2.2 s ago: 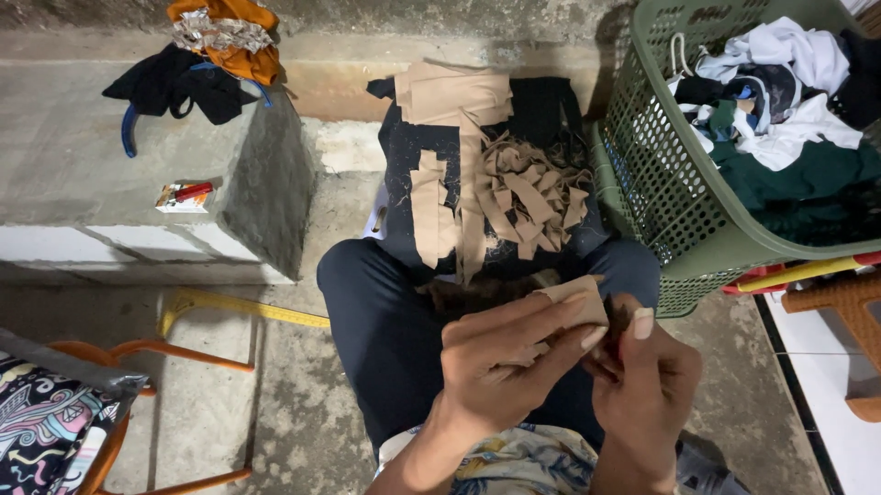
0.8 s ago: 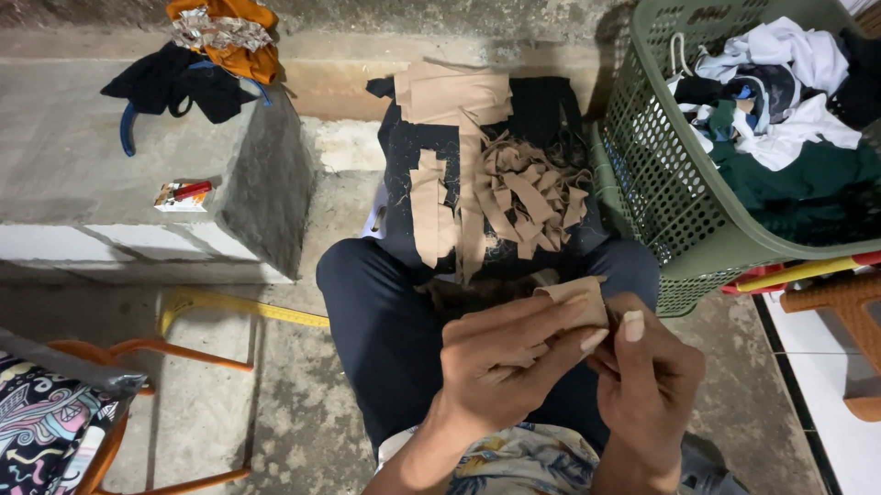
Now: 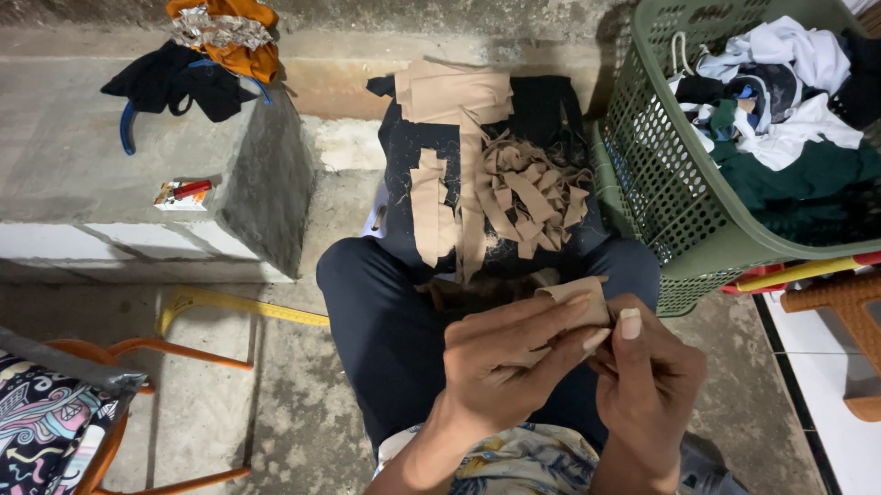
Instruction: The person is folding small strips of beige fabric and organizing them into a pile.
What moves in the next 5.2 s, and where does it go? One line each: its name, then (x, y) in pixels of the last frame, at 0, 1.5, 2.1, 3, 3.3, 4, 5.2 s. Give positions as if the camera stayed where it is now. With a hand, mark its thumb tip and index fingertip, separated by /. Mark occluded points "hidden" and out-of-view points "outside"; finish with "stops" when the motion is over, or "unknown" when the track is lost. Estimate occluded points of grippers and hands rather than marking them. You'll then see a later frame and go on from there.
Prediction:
beige fabric strip: (582, 302) (583, 300) (583, 299) (584, 299) (584, 299) (583, 297) (564, 295)
left hand: (586, 338)/(577, 304) (588, 332)/(585, 300) (588, 334)/(584, 299) (588, 331)/(584, 298) (587, 331)/(585, 298) (592, 330)/(586, 296) (564, 327)/(556, 286)
right hand: (628, 320)/(597, 355) (631, 318)/(599, 356) (630, 319)/(595, 345) (630, 316)/(604, 360) (631, 315)/(611, 365) (629, 317)/(598, 355) (593, 335)/(589, 344)

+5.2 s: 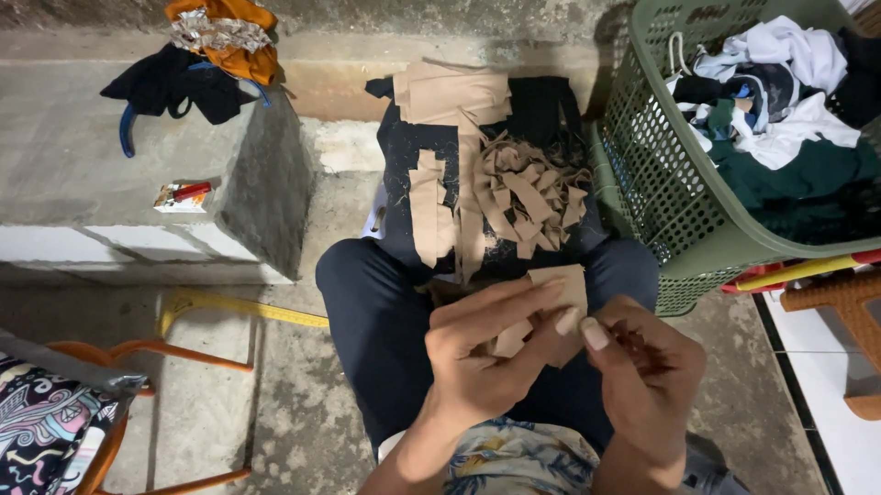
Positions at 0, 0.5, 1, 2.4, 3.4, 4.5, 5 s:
beige fabric strip: (562, 294) (567, 283) (590, 303) (558, 292) stops
small red seam ripper: (636, 344) (624, 332) (658, 340) hidden hidden hidden hidden
left hand: (562, 326)/(554, 286) (570, 323)/(553, 276) (586, 348)/(580, 295) (566, 325)/(548, 283) (567, 325)/(542, 280) stops
right hand: (591, 334)/(587, 343) (669, 308)/(605, 278) (625, 312)/(620, 302) (618, 322)/(575, 323) (614, 323)/(580, 345) (616, 323)/(584, 354) (611, 323)/(573, 332)

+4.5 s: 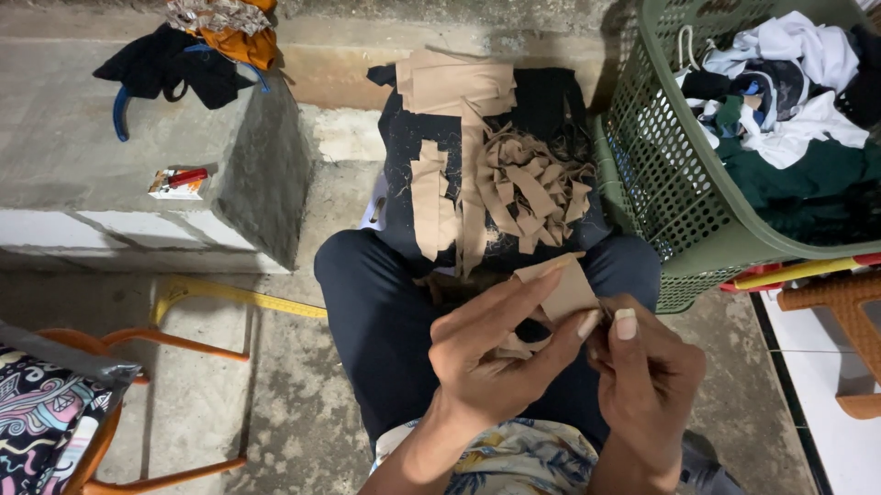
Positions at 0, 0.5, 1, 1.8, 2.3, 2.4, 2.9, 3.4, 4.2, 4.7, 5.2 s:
right hand: (626, 321)/(592, 352) (621, 321)/(581, 330) (621, 318)/(591, 352) (627, 315)/(590, 338) (626, 318)/(595, 352) (628, 315)/(597, 351) (627, 317)/(588, 337) (627, 318)/(590, 337) (620, 321)/(593, 354) (619, 321)/(588, 340) (618, 317)/(586, 336)

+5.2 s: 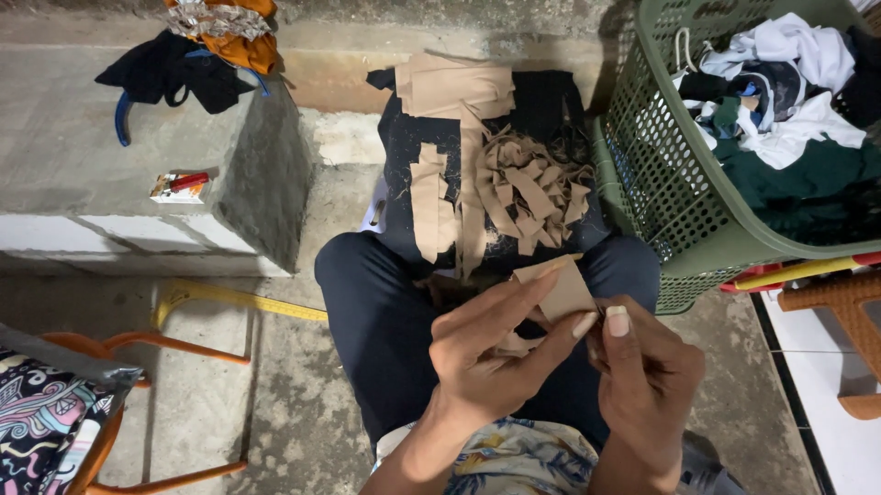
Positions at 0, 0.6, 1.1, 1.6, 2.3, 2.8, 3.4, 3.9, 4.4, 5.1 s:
beige fabric strip: (562, 289) (568, 290) (569, 297) (559, 292) (560, 288) (562, 287) (561, 288) (570, 297) (572, 295) (579, 296)
small red seam ripper: hidden (627, 339) (617, 329) (607, 319) hidden hidden (612, 325) (616, 333) (619, 340) hidden
left hand: (576, 322)/(553, 277) (580, 325)/(560, 278) (579, 333)/(564, 282) (575, 327)/(551, 280) (575, 324)/(551, 276) (575, 322)/(551, 277) (576, 324)/(551, 274) (571, 335)/(573, 290) (572, 324)/(563, 281) (582, 336)/(573, 290)
right hand: (617, 319)/(586, 338) (656, 325)/(614, 295) (622, 322)/(629, 351) (627, 323)/(584, 339) (618, 326)/(590, 343) (615, 320)/(582, 333) (635, 316)/(594, 309) (600, 331)/(598, 338) (645, 313)/(584, 315) (633, 318)/(590, 322)

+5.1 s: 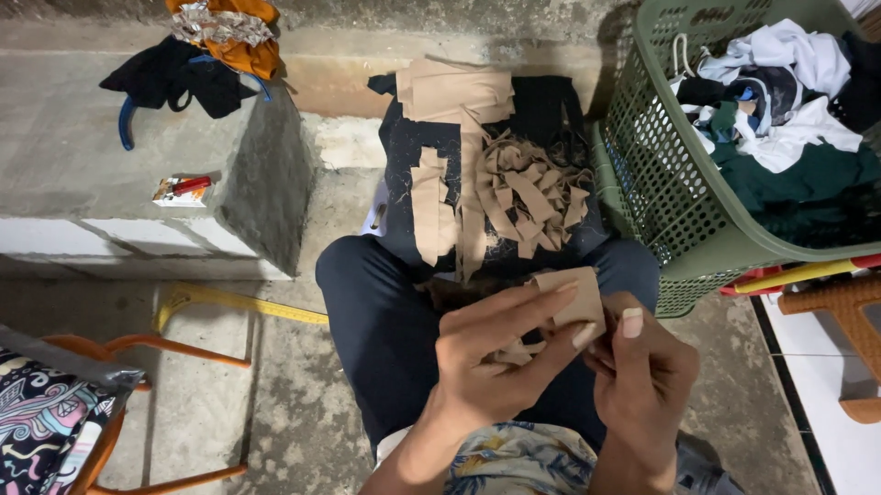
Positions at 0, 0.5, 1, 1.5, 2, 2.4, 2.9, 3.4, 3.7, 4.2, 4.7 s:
right hand: (629, 320)/(587, 324) (622, 333)/(608, 321) (629, 323)/(601, 356) (634, 319)/(594, 308) (632, 319)/(591, 320) (632, 317)/(595, 345) (632, 316)/(601, 358) (633, 317)/(591, 324) (632, 315)/(593, 318) (633, 317)/(595, 334) (631, 312)/(594, 338)

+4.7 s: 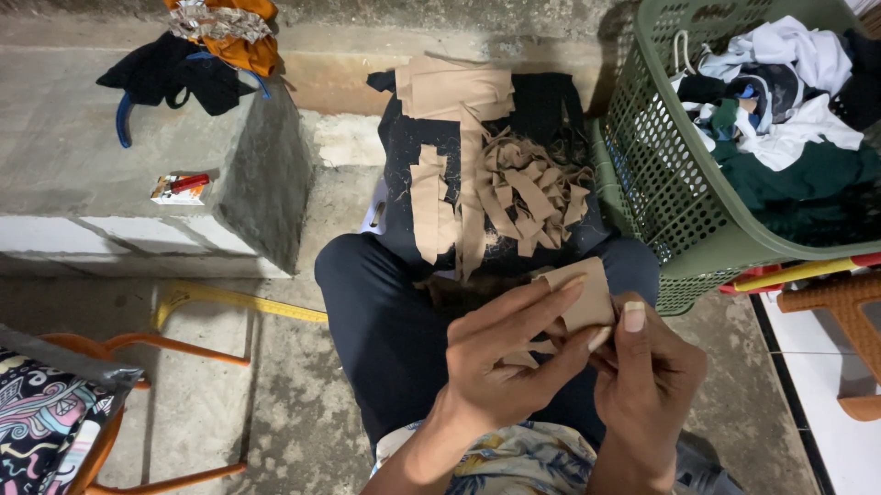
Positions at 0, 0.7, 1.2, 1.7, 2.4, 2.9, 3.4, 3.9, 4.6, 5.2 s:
small red seam ripper: hidden hidden hidden hidden hidden hidden hidden hidden (624, 328) (650, 340)
right hand: (634, 314)/(596, 340) (638, 309)/(597, 337) (638, 311)/(610, 359) (609, 323)/(613, 359) (630, 327)/(586, 342) (626, 321)/(587, 320) (627, 316)/(588, 340) (626, 316)/(606, 363) (635, 322)/(607, 302) (619, 319)/(615, 345)

